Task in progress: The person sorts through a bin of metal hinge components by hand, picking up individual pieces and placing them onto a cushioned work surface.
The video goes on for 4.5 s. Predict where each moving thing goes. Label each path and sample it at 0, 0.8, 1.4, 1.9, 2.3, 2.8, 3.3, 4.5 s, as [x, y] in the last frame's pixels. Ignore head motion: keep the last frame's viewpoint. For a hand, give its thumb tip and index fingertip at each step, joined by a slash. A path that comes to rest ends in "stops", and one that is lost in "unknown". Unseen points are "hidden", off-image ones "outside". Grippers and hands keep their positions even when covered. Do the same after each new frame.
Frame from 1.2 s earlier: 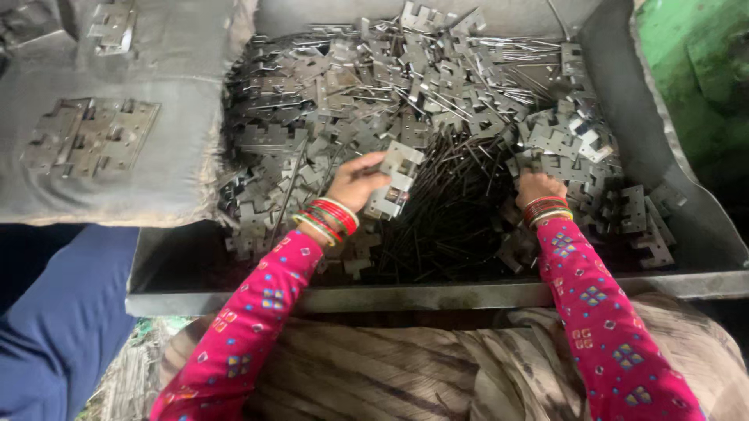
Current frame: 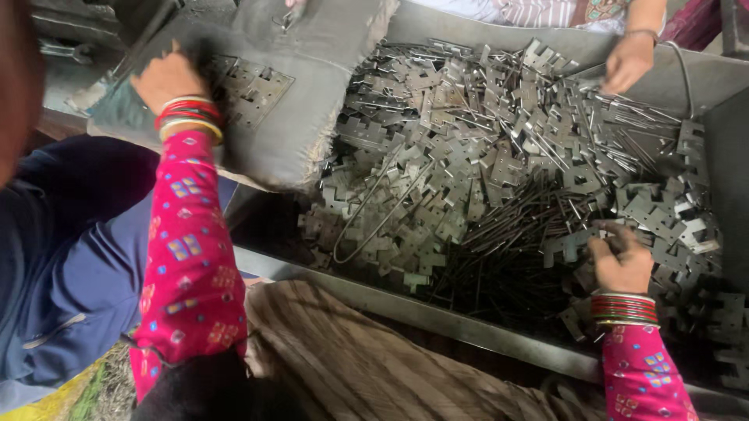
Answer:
steel butt hinge: [197, 61] [193, 78] [189, 92] hidden hidden hidden hidden hidden
notched steel hinge leaf: [573, 246] [597, 229] [488, 248] [582, 216] [589, 237] [500, 239] [334, 69] [289, 106]
notched steel hinge leaf: hidden hidden hidden hidden [464, 212] [493, 223] [332, 72] [271, 103]
left hand: [183, 58]/[179, 55] [448, 236]/[457, 225] [444, 246]/[453, 229] [437, 236]/[443, 215] [451, 219]/[447, 204] [487, 232]/[488, 208] [317, 93]/[318, 77] [435, 223]/[431, 199]
right hand: [597, 241]/[602, 226] [579, 232]/[571, 214] [497, 251]/[493, 243] [541, 232]/[540, 228] [570, 223]/[564, 218] [513, 218]/[497, 218] [580, 282]/[599, 267] [533, 256]/[537, 241]

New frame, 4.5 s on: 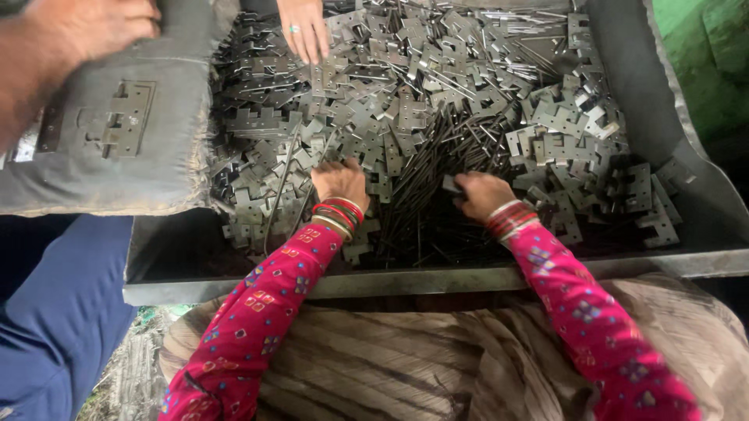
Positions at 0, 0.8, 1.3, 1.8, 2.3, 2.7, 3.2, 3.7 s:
notched steel hinge leaf: [454, 185] [515, 171] [426, 183] [334, 166] [214, 145] [91, 123] stops
notched steel hinge leaf: hidden [356, 126] [400, 191] [306, 172] [188, 148] [69, 124] stops
notched steel hinge leaf: hidden hidden hidden hidden [492, 178] [500, 157] [497, 178] [409, 142]
notched steel hinge leaf: hidden hidden hidden hidden hidden hidden [374, 208] [402, 184]
left hand: [358, 192]/[345, 169] [340, 111]/[363, 109] [396, 189]/[399, 173] [291, 101]/[295, 79] [95, 75]/[70, 55] [361, 183]/[357, 178] [377, 188]/[366, 177] [398, 166]/[401, 157]
right hand: [457, 195]/[457, 180] [517, 134]/[509, 139] [422, 192]/[429, 177] [485, 212]/[487, 193] [478, 193]/[490, 180] [532, 144]/[525, 143] [502, 157]/[482, 166] [462, 205]/[453, 197]

